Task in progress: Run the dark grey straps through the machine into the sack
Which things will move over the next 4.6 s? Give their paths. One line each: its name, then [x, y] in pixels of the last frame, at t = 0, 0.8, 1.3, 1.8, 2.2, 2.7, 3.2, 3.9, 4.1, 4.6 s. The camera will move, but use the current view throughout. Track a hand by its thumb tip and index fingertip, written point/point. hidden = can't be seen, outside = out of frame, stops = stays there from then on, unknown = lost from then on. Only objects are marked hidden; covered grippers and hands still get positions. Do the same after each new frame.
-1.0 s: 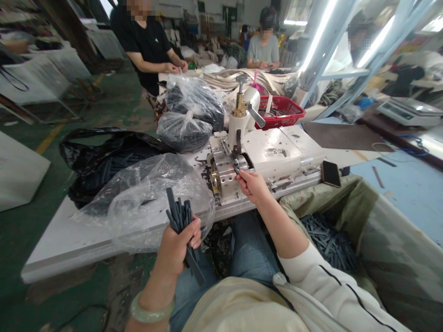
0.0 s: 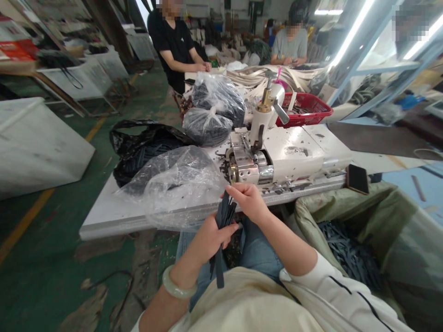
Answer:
bundle of dark grey straps: [221, 229] [206, 218] [201, 215] [197, 216] [199, 216] [197, 213] [195, 211] [227, 222] [223, 234] [222, 230]
dark grey strap: hidden [235, 196] [237, 210] [235, 208] [233, 208] [249, 180] [260, 167] hidden hidden hidden
left hand: [238, 225]/[233, 226] [222, 211]/[218, 210] [217, 208]/[214, 207] [214, 210]/[211, 209] [214, 211]/[211, 209] [214, 207]/[210, 206] [212, 206]/[208, 205] [242, 218]/[238, 217] [240, 228]/[234, 236] [239, 226]/[233, 225]
right hand: [228, 185]/[226, 197] [244, 194]/[243, 197] [235, 217]/[234, 213] [240, 210]/[234, 205] [239, 212]/[235, 205] [249, 184]/[249, 195] [261, 165]/[262, 174] [288, 205]/[284, 197] [225, 212]/[221, 207] [252, 185]/[250, 185]

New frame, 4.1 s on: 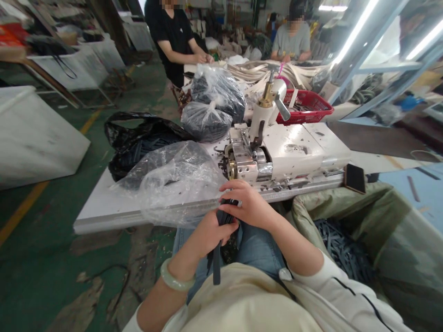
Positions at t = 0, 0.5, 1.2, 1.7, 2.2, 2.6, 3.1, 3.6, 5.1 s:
bundle of dark grey straps: [220, 231] [220, 226] [219, 222] [216, 221] [206, 214] [205, 213] [208, 214] [216, 229] [207, 221]
dark grey strap: hidden [240, 196] [233, 217] [233, 211] [251, 176] [257, 162] [353, 216] hidden hidden
dark grey strap: hidden hidden hidden hidden hidden hidden hidden [224, 198] [233, 194]
left hand: [238, 225]/[232, 232] [236, 223]/[231, 222] [233, 221]/[226, 229] [236, 216]/[228, 214] [225, 206]/[220, 209] [223, 205]/[217, 207] [227, 206]/[221, 209] [235, 222]/[228, 225] [226, 210]/[223, 210]
right hand: [223, 208]/[219, 203] [250, 181]/[249, 182] [243, 199]/[240, 200] [239, 209]/[231, 208] [251, 172]/[250, 182] [256, 159]/[258, 168] [347, 211]/[347, 217] [224, 184]/[215, 187] [232, 185]/[232, 194]

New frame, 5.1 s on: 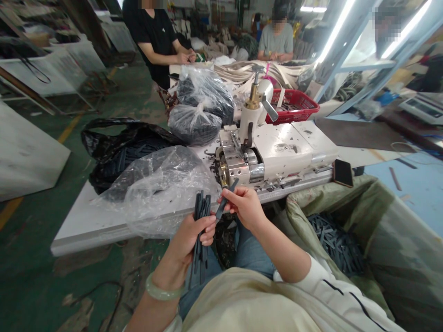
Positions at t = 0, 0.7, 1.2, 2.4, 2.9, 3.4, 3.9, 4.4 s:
dark grey strap: [225, 200] [247, 164] hidden hidden hidden hidden hidden hidden
dark grey strap: hidden hidden hidden [236, 203] [236, 203] [235, 203] [251, 182] [247, 165]
left hand: [219, 217]/[216, 217] [215, 214]/[212, 216] [219, 216]/[215, 216] [225, 218]/[220, 216] [227, 218]/[221, 218] [228, 222]/[222, 222] [223, 218]/[219, 219] [217, 216]/[214, 217]
right hand: [223, 191]/[224, 200] [246, 161]/[249, 172] [337, 209]/[331, 217] [252, 186]/[254, 192] [242, 203]/[236, 199] [235, 193]/[242, 203] [249, 174]/[245, 180] [247, 162]/[248, 171]

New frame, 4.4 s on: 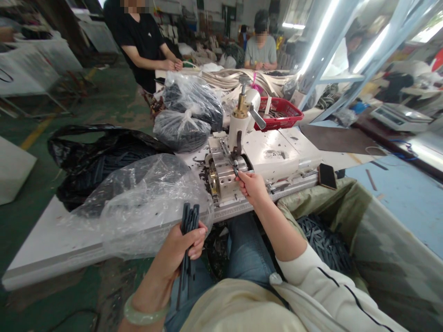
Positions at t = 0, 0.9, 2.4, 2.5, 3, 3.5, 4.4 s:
bundle of dark grey straps: [188, 241] [208, 260] [187, 239] [185, 238] [178, 235] [180, 233] [208, 259]
dark grey strap: hidden hidden [214, 240] [213, 240] [238, 186] [237, 173] hidden
left hand: [207, 229]/[204, 231] [231, 257]/[228, 256] [203, 222]/[196, 230] [201, 223]/[195, 224] [197, 220]/[190, 222] [198, 218]/[191, 221] [230, 248]/[225, 246]
right hand: [237, 169]/[238, 179] [218, 227]/[226, 232] [236, 260]/[222, 257] [232, 273]/[220, 250] [236, 183]/[236, 193] [238, 171]/[239, 179] [212, 227]/[211, 228]

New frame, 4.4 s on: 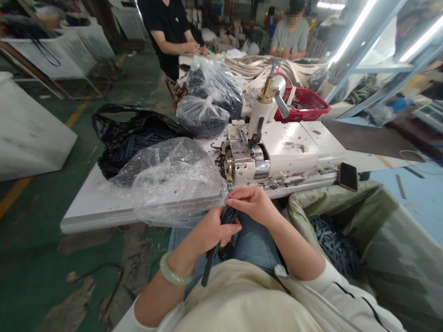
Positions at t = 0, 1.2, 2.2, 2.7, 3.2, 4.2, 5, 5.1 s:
bundle of dark grey straps: [221, 232] [209, 222] [211, 219] [212, 218] [212, 219] [211, 218] [211, 215] [213, 215]
dark grey strap: hidden [235, 198] [237, 193] [236, 191] [236, 190] [255, 171] [320, 188] [326, 205]
left hand: [241, 226]/[236, 224] [227, 208]/[223, 219] [230, 208]/[223, 208] [230, 210]/[225, 208] [231, 207]/[224, 209] [230, 206]/[225, 208] [228, 206]/[224, 205] [232, 208]/[228, 208]
right hand: [227, 204]/[226, 206] [249, 180]/[247, 182] [239, 184]/[232, 187] [240, 183]/[231, 187] [239, 185]/[231, 185] [251, 166]/[248, 175] [321, 189]/[312, 195] [332, 204]/[337, 208]

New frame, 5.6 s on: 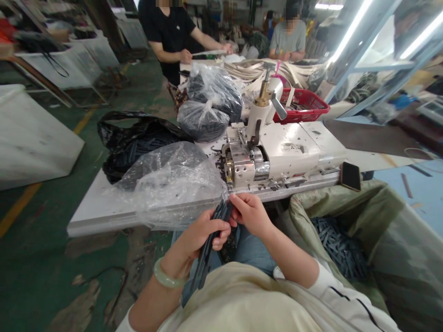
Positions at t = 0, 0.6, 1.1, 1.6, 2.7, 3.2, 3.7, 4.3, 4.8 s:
bundle of dark grey straps: [213, 234] [212, 227] [205, 225] [210, 224] [205, 218] [215, 220] [213, 238] [209, 232] [211, 232]
dark grey strap: hidden [242, 201] [243, 213] [244, 216] [256, 160] hidden hidden hidden hidden
left hand: [231, 227]/[232, 226] [230, 209]/[232, 220] [225, 210]/[220, 213] [229, 211]/[224, 214] [223, 205]/[217, 206] [236, 211]/[229, 212] [235, 230]/[233, 229] [227, 208]/[234, 223] [233, 220]/[225, 218]
right hand: [230, 193]/[232, 212] [257, 182]/[250, 191] [282, 205]/[255, 199] [246, 196]/[231, 221] [256, 159]/[256, 167] [335, 212]/[348, 212] [229, 203]/[231, 212] [254, 186]/[253, 189] [242, 202]/[236, 201]

